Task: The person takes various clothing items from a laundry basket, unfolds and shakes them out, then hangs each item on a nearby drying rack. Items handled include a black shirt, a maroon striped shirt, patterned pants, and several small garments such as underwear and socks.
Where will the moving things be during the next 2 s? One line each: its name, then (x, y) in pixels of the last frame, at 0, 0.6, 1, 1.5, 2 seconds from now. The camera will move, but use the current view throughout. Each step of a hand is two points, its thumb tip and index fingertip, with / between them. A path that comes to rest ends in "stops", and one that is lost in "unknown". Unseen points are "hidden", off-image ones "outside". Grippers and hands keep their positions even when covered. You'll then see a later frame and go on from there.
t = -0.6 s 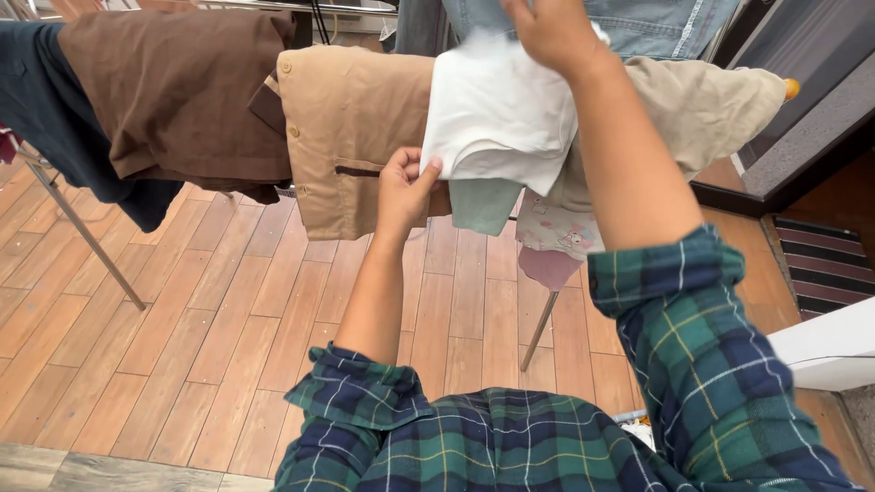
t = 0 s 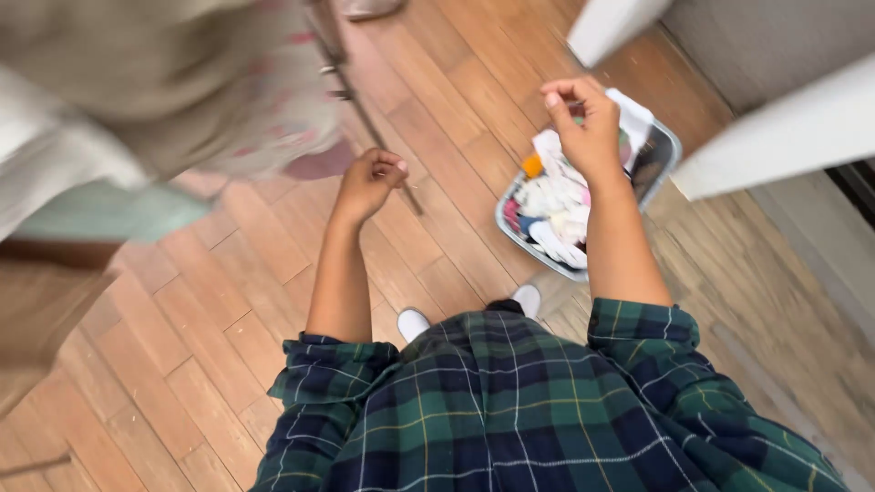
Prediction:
small white patterned garment: (544, 195) (544, 195) (543, 187) (540, 193) (569, 143)
left hand: (402, 171)/(400, 168) (520, 229)/(518, 228) (528, 217)/(526, 218) (562, 208)/(550, 184) (542, 157)/(548, 140)
right hand: (550, 104)/(545, 98) (547, 227)/(544, 224) (560, 200)/(560, 186) (587, 180)/(586, 177) (604, 112)/(596, 121)

